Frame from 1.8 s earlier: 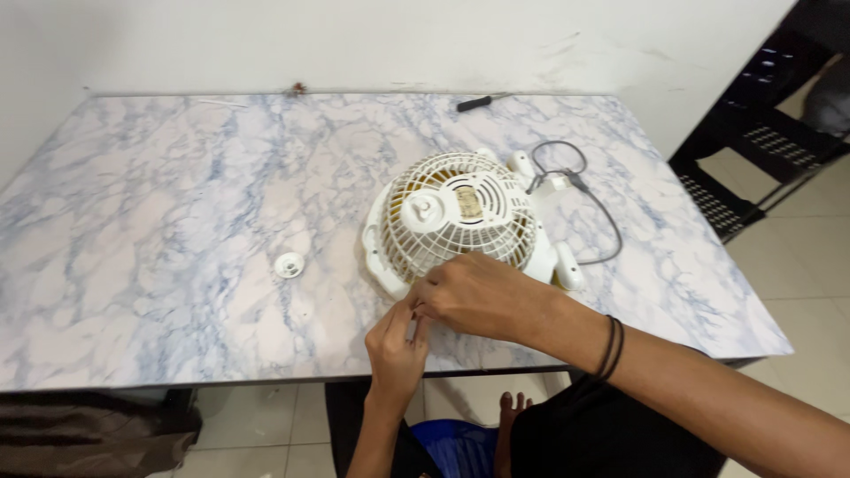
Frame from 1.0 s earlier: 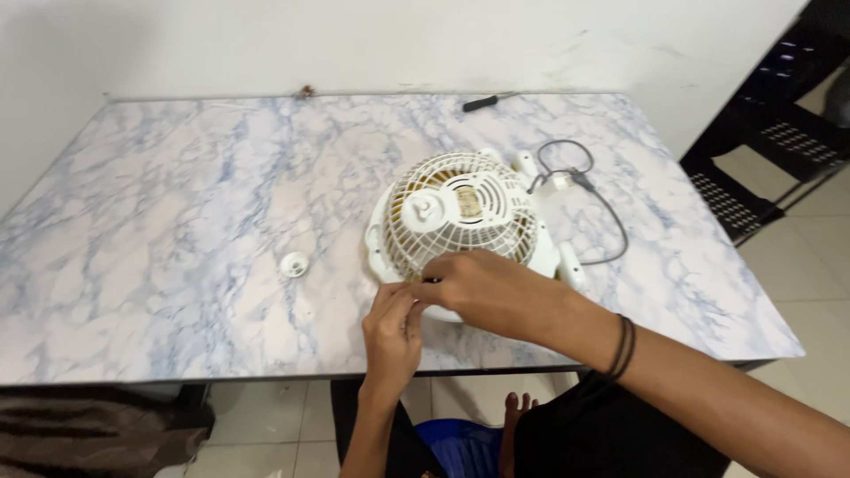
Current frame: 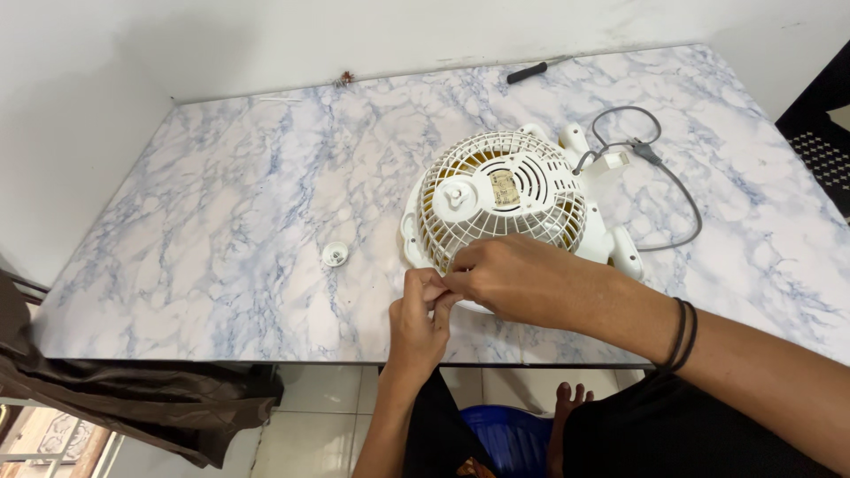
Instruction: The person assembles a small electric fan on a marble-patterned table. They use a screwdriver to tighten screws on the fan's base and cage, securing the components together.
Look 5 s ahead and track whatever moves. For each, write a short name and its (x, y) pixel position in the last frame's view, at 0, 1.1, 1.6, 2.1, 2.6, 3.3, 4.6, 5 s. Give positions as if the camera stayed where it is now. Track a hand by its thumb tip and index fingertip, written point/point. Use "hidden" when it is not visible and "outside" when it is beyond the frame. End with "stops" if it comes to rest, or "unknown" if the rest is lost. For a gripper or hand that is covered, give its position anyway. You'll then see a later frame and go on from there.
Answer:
small white and yellow electric fan: (502, 210) (490, 216) (483, 217) stops
left hand: (452, 291)/(437, 279) (437, 289)/(418, 260) stops
right hand: (479, 293)/(463, 285) (499, 294)/(475, 286) (503, 304)/(501, 297) (495, 293)/(504, 296) (488, 297)/(494, 296) (494, 302)/(501, 301) (493, 302)/(498, 300) (498, 291)/(506, 294)

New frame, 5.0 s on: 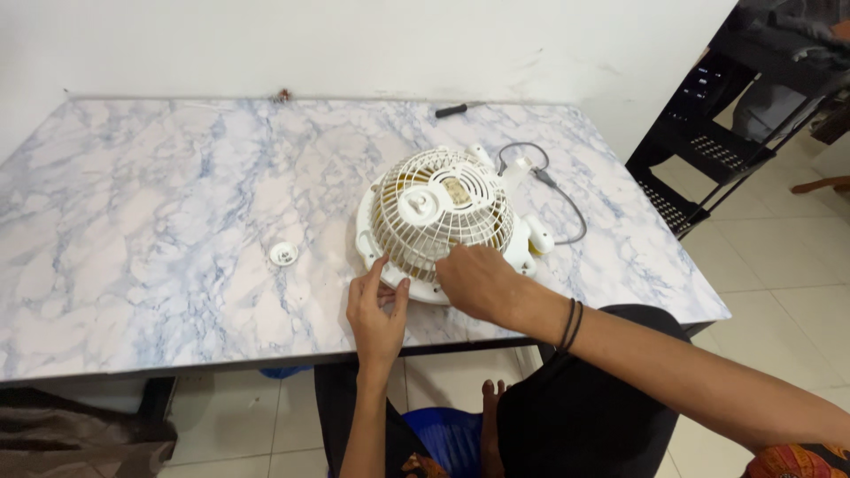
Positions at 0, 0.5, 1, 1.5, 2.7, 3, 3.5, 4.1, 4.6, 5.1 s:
black-handled screwdriver: hidden hidden hidden hidden hidden hidden (468, 281) (520, 276) (483, 269) (487, 262)
left hand: (405, 281)/(386, 255) (407, 282)/(389, 255) (407, 282)/(389, 254) (408, 283)/(391, 256) (411, 284)/(391, 256) (413, 287)/(394, 260) (416, 301)/(400, 271) (419, 307)/(409, 282) (438, 299)/(409, 284) (420, 291)/(390, 275)
right hand: (453, 279)/(459, 282) (452, 290)/(455, 284) (444, 284)/(447, 284) (457, 288)/(463, 286) (469, 288)/(470, 284) (453, 283)/(465, 286) (466, 283)/(487, 280) (524, 287)/(516, 271) (506, 268)/(490, 261) (502, 271)/(488, 257)

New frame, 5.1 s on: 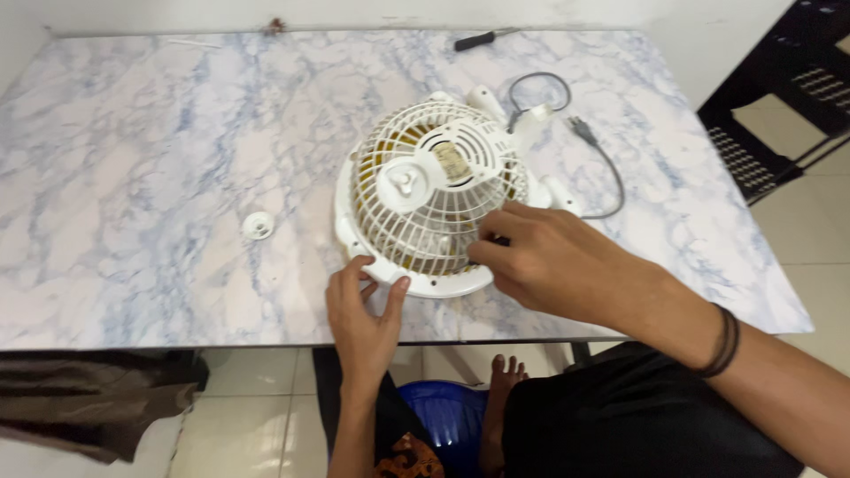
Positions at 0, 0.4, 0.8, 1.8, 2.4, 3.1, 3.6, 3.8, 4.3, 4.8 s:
small white and yellow electric fan: (437, 195) (433, 193) (428, 195) (417, 204) (423, 207) (432, 200) (439, 202) (431, 211) (420, 201) (416, 203)
black-handled screwdriver: (479, 259) (446, 277) (440, 274) (441, 279) hidden hidden hidden hidden (530, 218) (569, 205)
left hand: (406, 279)/(373, 256) (405, 279)/(370, 256) (406, 280)/(372, 257) (408, 282)/(372, 257) (418, 293)/(380, 260) (416, 293)/(382, 259) (418, 300)/(392, 273) (435, 310)/(405, 288) (398, 327)/(398, 315) (389, 266)/(328, 211)
right hand: (498, 272)/(480, 254) (481, 284)/(456, 270) (477, 284)/(451, 275) (475, 287)/(459, 273) (464, 289)/(451, 277) (466, 283)/(440, 268) (467, 278)/(475, 270) (472, 271)/(473, 263) (525, 228)/(517, 198) (547, 201)/(588, 158)

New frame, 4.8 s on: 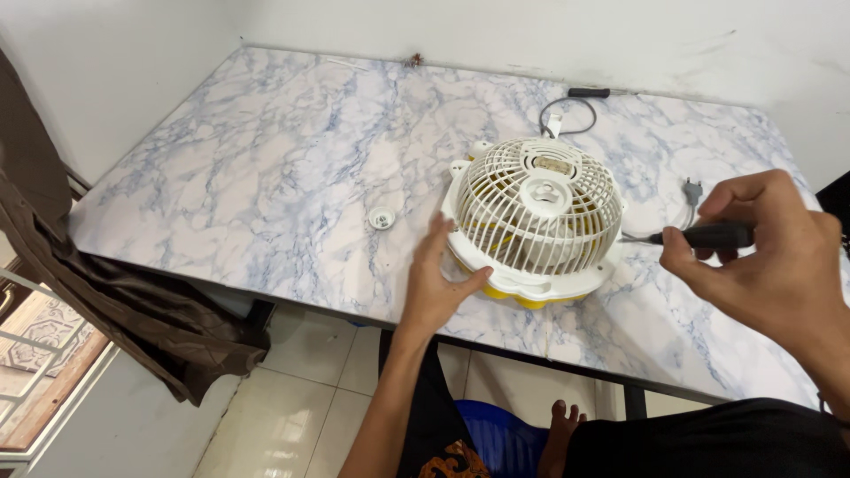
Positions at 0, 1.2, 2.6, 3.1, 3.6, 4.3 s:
small white and yellow electric fan: (537, 216) (531, 217) (556, 232) stops
black-handled screwdriver: (691, 238) (592, 195) (617, 246) (614, 250) stops
left hand: (492, 270)/(450, 212) (512, 328)/(520, 297) (392, 252)/(395, 240) (392, 224)/(378, 203) (378, 228)/(386, 199) (367, 231)/(378, 199)
right hand: (668, 231)/(718, 198) (564, 198)/(581, 179) (593, 311)/(608, 219) stops

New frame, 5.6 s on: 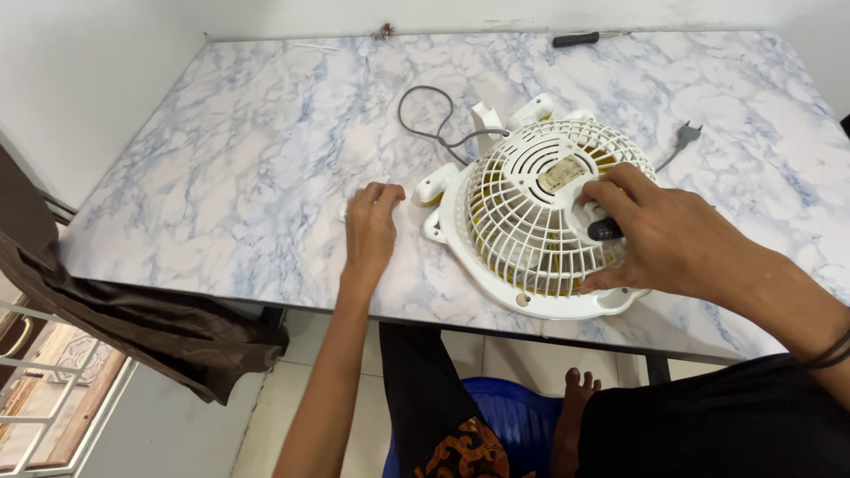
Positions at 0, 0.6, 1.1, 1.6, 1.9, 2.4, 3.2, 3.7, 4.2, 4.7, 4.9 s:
small white and yellow electric fan: (554, 214) (548, 213) (544, 216) (547, 208) (558, 200) (546, 197) (555, 195) (558, 193) (558, 192) (566, 191) (560, 181)
black-handled screwdriver: (608, 230) (608, 271) (605, 253) (580, 232) (588, 203) (601, 200) (665, 186) (674, 230) (662, 241) (628, 279) (597, 286)
left hand: (391, 203)/(399, 197) (484, 316)/(484, 311) (502, 314)/(502, 311) (543, 309)/(546, 297) (450, 269)/(454, 259) (458, 276)/(446, 257) (574, 290)/(487, 223) (566, 289)/(488, 206) (531, 274)/(511, 224) (539, 286)/(496, 220) (544, 282)/(485, 213)
right hand: (587, 293)/(586, 194) (584, 313)/(587, 228) (581, 307)/(582, 215) (545, 288)/(570, 196) (546, 256)/(578, 164) (556, 248)/(591, 159) (632, 205)/(624, 182) (647, 254)/(658, 227) (654, 256)/(643, 237) (624, 293)/(618, 275) (605, 304)/(598, 281)

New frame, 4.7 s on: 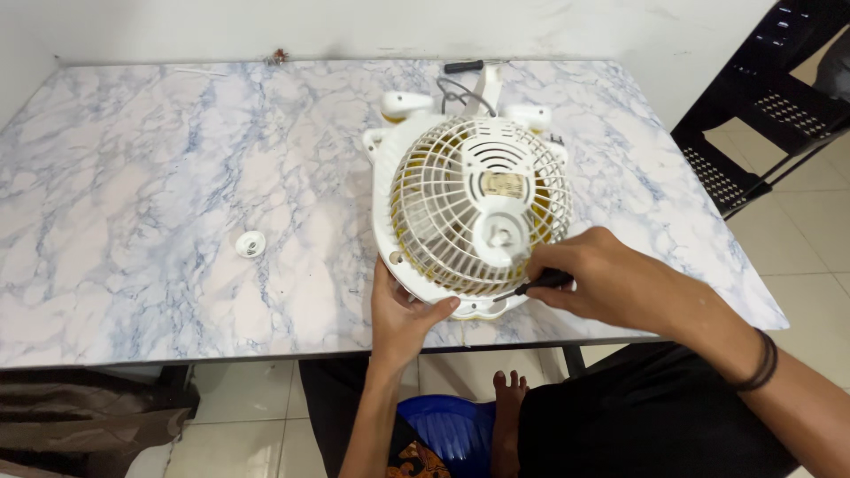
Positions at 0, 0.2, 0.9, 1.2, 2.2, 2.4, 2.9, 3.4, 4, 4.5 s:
small white and yellow electric fan: (473, 206) (467, 197) (465, 197) (466, 196) (467, 191) (466, 190) (464, 188) (472, 186) (475, 184) (472, 178)
black-handled screwdriver: (535, 283) (510, 293) (500, 296) (494, 300) (504, 298) (501, 295) (504, 297) (507, 297) (503, 295) (495, 293)
left hand: (457, 299)/(410, 239) (462, 295)/(399, 232) (465, 292)/(407, 238) (466, 292)/(404, 236) (471, 294)/(393, 238) (472, 293)/(389, 238) (471, 292)/(389, 239) (473, 294)/(390, 239) (472, 290)/(391, 230) (470, 286)/(390, 230)
right hand: (533, 297)/(527, 280) (519, 308)/(510, 287) (533, 311)/(512, 297) (527, 316)/(503, 294) (539, 314)/(518, 291) (538, 317)/(511, 290) (533, 319)/(521, 294) (514, 295)/(526, 312) (536, 324)/(514, 290) (522, 318)/(514, 300)

